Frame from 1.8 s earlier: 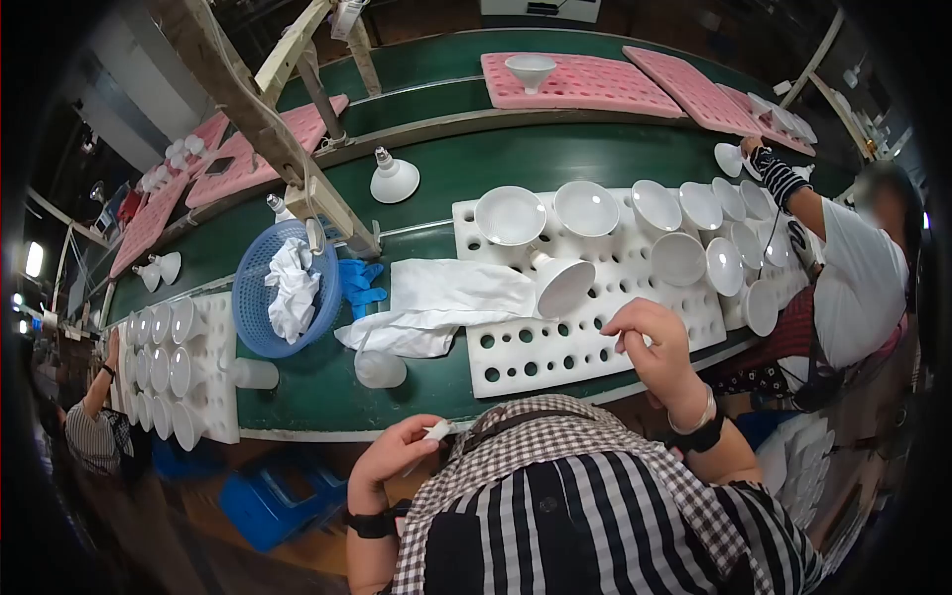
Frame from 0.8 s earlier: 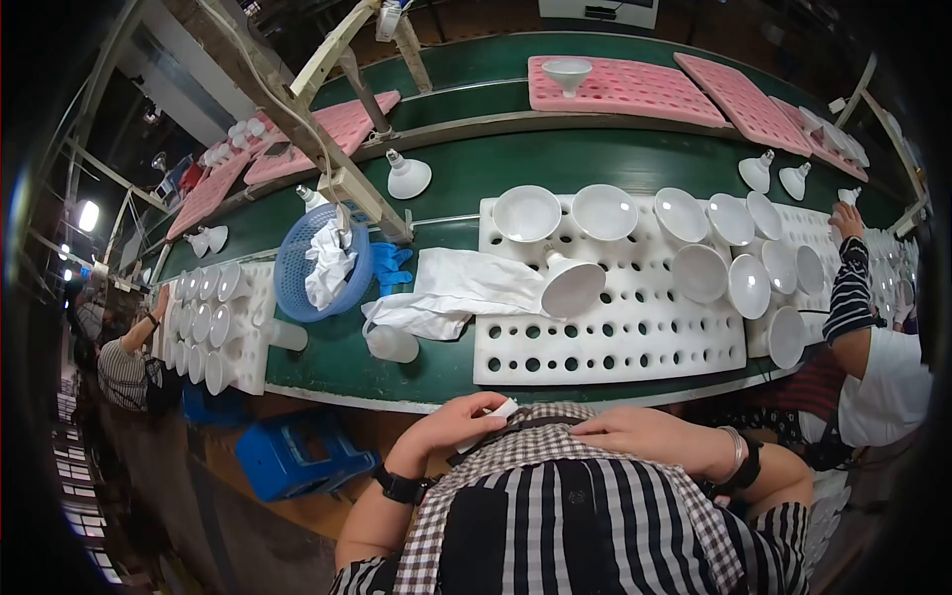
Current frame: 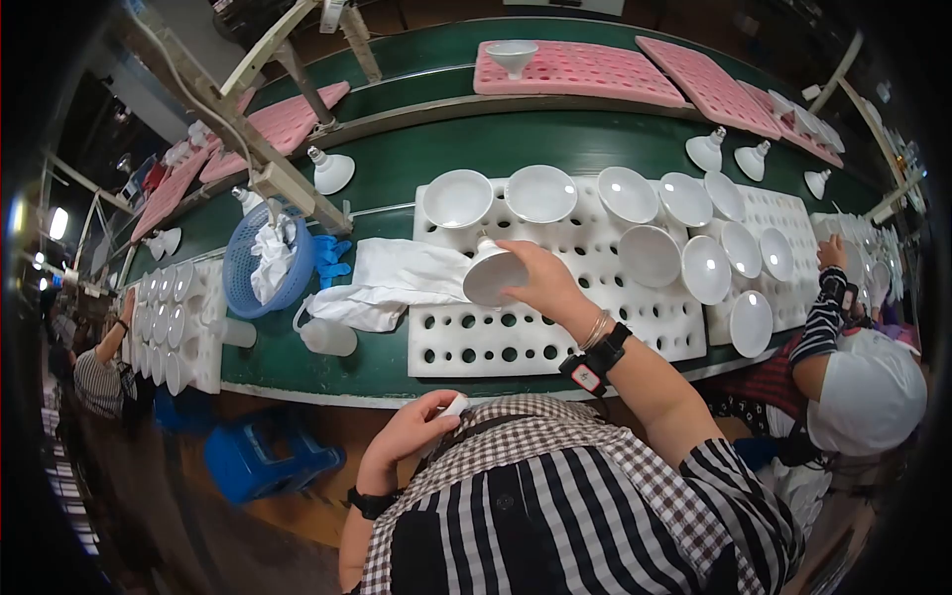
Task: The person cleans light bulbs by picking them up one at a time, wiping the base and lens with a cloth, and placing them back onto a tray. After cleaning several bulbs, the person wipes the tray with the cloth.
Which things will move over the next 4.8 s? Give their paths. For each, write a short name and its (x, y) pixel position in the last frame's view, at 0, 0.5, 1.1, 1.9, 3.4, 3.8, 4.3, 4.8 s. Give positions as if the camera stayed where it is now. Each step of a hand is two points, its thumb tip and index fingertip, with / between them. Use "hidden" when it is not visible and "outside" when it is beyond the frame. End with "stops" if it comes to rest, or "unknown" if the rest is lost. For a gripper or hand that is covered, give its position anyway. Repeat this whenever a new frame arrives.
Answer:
white reflector light bulb: (494, 275) (461, 282) (458, 278) (543, 328) (523, 347) (536, 332) (527, 348) (533, 351)
white sponge pad: (452, 408) (417, 294) (431, 323) (564, 271) (494, 285) (490, 323) (489, 332) (490, 351)
left hand: (454, 419)/(460, 399) (416, 299)/(406, 284) (436, 316)/(432, 299) (556, 295)/(584, 264) (527, 302)/(526, 247) (514, 334)/(519, 287) (508, 324)/(521, 297) (503, 355)/(521, 307)
right hand: (505, 291)/(502, 242) (505, 305)/(484, 266) (474, 275)/(457, 255) (525, 303)/(519, 274) (535, 376)/(515, 294) (549, 350)/(550, 276) (549, 368)/(535, 295) (546, 375)/(536, 298)

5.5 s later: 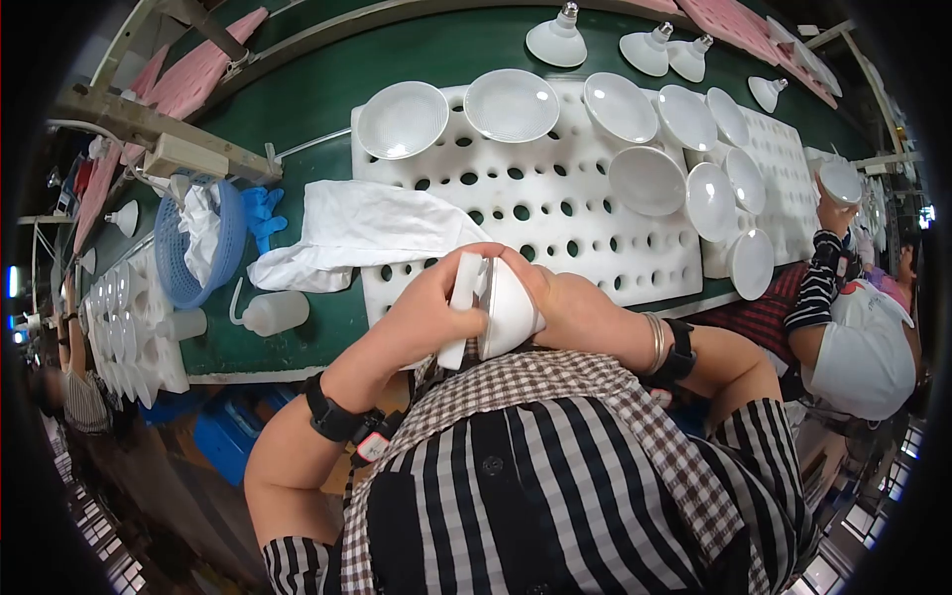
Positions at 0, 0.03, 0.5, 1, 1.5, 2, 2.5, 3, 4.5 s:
white reflector light bulb: (507, 308) (508, 307) (509, 305) (520, 301) (520, 305) (521, 306) (525, 296) (571, 215) (493, 299)
white sponge pad: (461, 305) (458, 300) (467, 301) (485, 289) (484, 276) (501, 288) (487, 236) (525, 167) (525, 167)
white cloth: (363, 232) (363, 232) (363, 232) (363, 232) (363, 232) (363, 232) (363, 232) (356, 225) (423, 254)
left hand: (484, 316)/(501, 258) (483, 309)/(500, 253) (489, 323)/(502, 250) (500, 314)/(517, 226) (501, 291)/(512, 223) (502, 308)/(521, 219) (506, 232)/(507, 188) (411, 242)/(400, 201) (496, 189)/(499, 214)
right hand: (528, 331)/(504, 244) (528, 331)/(502, 244) (530, 327)/(502, 241) (533, 343)/(511, 245) (526, 343)/(514, 238) (531, 352)/(514, 254) (544, 308)/(523, 227) (563, 265)/(556, 254) (515, 318)/(493, 277)

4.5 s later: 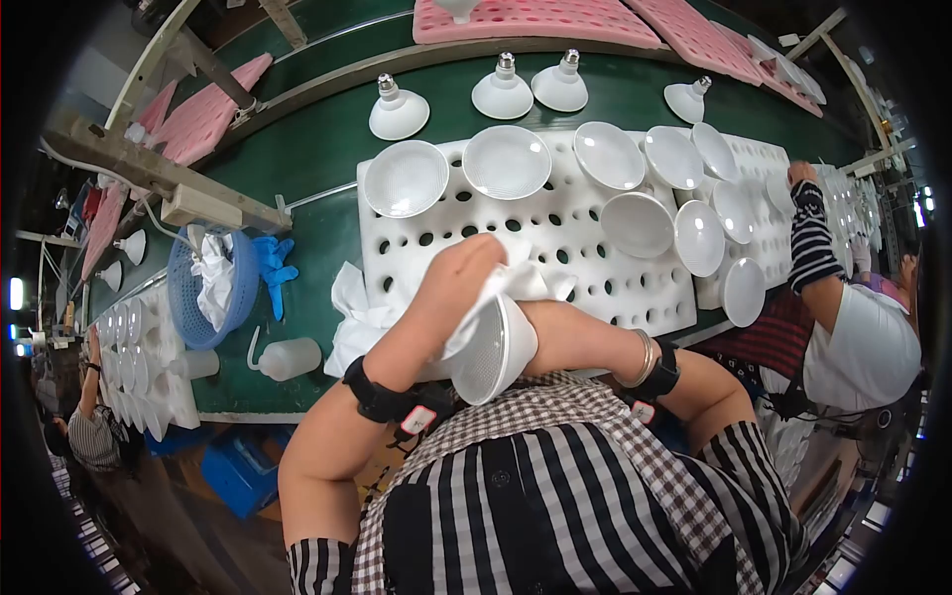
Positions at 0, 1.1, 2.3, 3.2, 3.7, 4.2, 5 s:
white reflector light bulb: (495, 348) (511, 299) (485, 275) (519, 347) (520, 289) (621, 288) (647, 277)
white sponge pad: (513, 253) (513, 253) (513, 253) (513, 253) (513, 253) (519, 257) (530, 211)
white cloth: (431, 315) (446, 318) (379, 297) stops
left hand: (495, 249)/(498, 270) (508, 247)/(533, 242) (454, 279)/(457, 245) (462, 280)/(488, 263) (471, 309)/(465, 277) (514, 309)/(521, 270) (503, 233)/(501, 198)
right hand: (516, 364)/(495, 327) (522, 349)/(519, 336) (514, 334)/(512, 241) (496, 340)/(493, 313) (574, 254)/(502, 265) (664, 308)/(621, 257) (661, 315)/(678, 241)

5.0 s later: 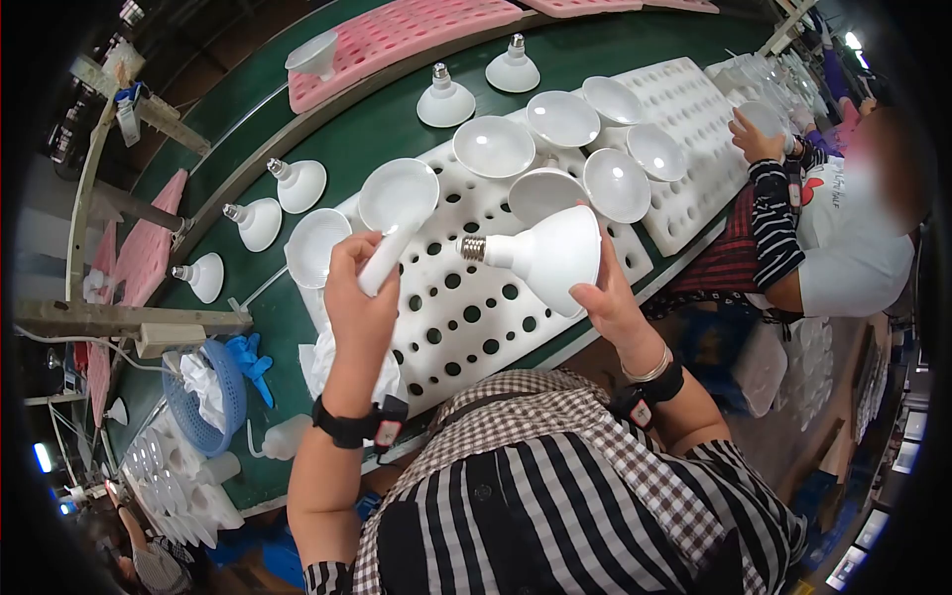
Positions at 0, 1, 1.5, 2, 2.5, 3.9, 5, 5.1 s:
white reflector light bulb: (550, 257) (521, 327) (485, 308) (501, 307) (482, 304) (276, 194) (224, 238) (224, 238)
white reflector light bulb: (546, 193) (546, 193) (546, 193) (546, 193) (546, 193) (546, 193) (531, 196) (523, 205)
white sponge pad: (387, 254) (480, 299) (418, 259) (481, 274) (435, 260) (234, 196) (325, 314) (342, 316)
left hand: (397, 273)/(380, 244) (496, 326)/(476, 270) (425, 277)/(417, 257) (468, 317)/(486, 283) (421, 300)/(438, 267) (249, 203)/(237, 202) (344, 333)/(318, 310) (362, 337)/(334, 311)
right hand: (570, 292)/(577, 205) (532, 263)/(483, 312) (527, 273)/(493, 265) (517, 258)/(478, 276) (513, 256)/(472, 282) (578, 244)/(565, 247) (545, 200)/(538, 158) (536, 211)/(523, 167)

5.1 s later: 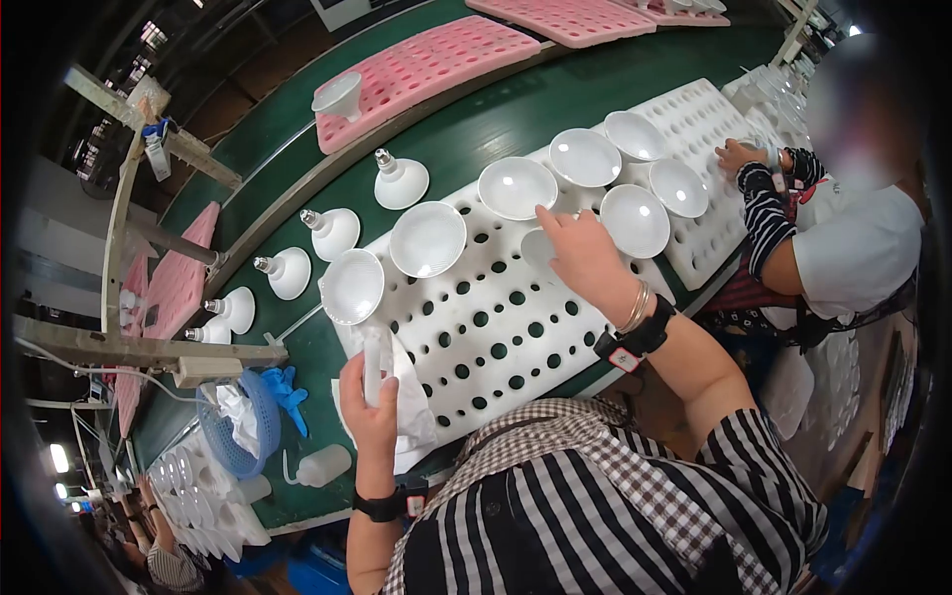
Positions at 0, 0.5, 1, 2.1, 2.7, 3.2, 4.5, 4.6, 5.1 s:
white reflector light bulb: (546, 248) (563, 281) (534, 316) (497, 320) (512, 327) (513, 346) (512, 390) stops
white sponge pad: (373, 366) (396, 365) (413, 365) (437, 305) (460, 328) (474, 348) (479, 380) (479, 380) (471, 369)
left hand: (392, 380)/(366, 355) (409, 382)/(386, 353) (410, 376)/(408, 351) (467, 335)/(438, 283) (488, 365)/(466, 306) (490, 382)/(475, 320) (485, 415)/(490, 346) (488, 413)/(489, 350) (484, 406)/(488, 346)
right hand: (557, 257)/(544, 215) (587, 309)/(555, 254) (567, 290)/(557, 286) (514, 379)/(489, 339) (527, 364)/(518, 310) (525, 380)/(516, 332) (525, 409)/(512, 363) stops

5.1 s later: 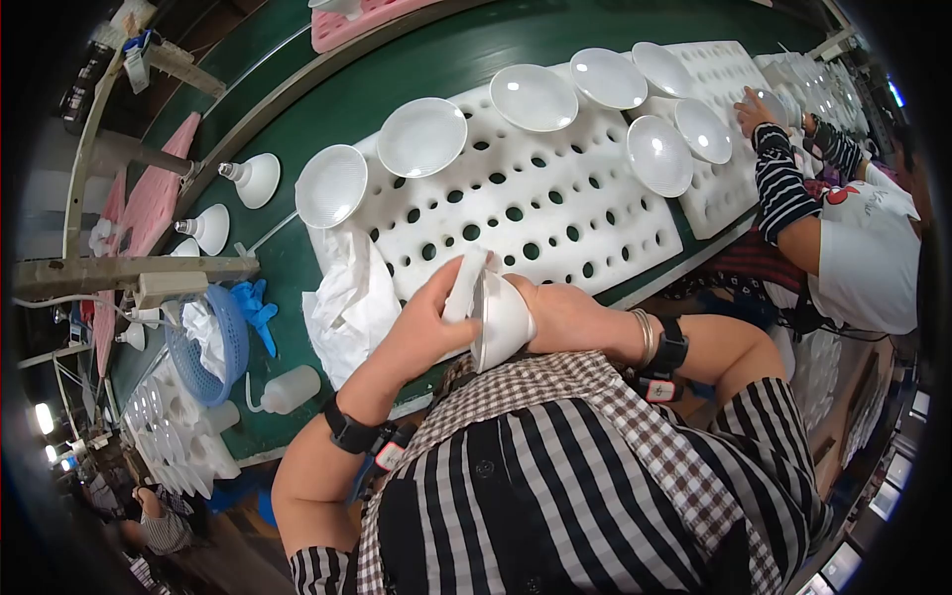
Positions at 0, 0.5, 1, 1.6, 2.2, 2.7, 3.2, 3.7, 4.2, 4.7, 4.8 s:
white reflector light bulb: (501, 318) (489, 289) (490, 287) (504, 205) (506, 221) (483, 220) (486, 220) (501, 235) (489, 239) (492, 206) (494, 214)
white sponge pad: (466, 286) (413, 252) (431, 239) (464, 215) (463, 208) (449, 236) (435, 265) (463, 208) (382, 217) (405, 226) (393, 186)
left hand: (478, 331)/(489, 260) (435, 264)/(440, 237) (441, 235)/(457, 221) (460, 236)/(449, 196) (470, 240)/(469, 202) (480, 273)/(495, 234) (438, 223)/(429, 191) (468, 234)/(481, 201) (426, 206)/(424, 194) (403, 184)/(420, 186) (410, 183)/(399, 156)
right hand: (520, 339)/(509, 290) (509, 317)/(491, 241) (500, 315)/(480, 247) (500, 266)/(507, 265) (512, 284)/(491, 281) (496, 301)/(501, 303) (528, 239)/(501, 166) (528, 176)/(473, 201) (539, 172)/(464, 223) (547, 165)/(494, 176) (554, 161)/(489, 188)

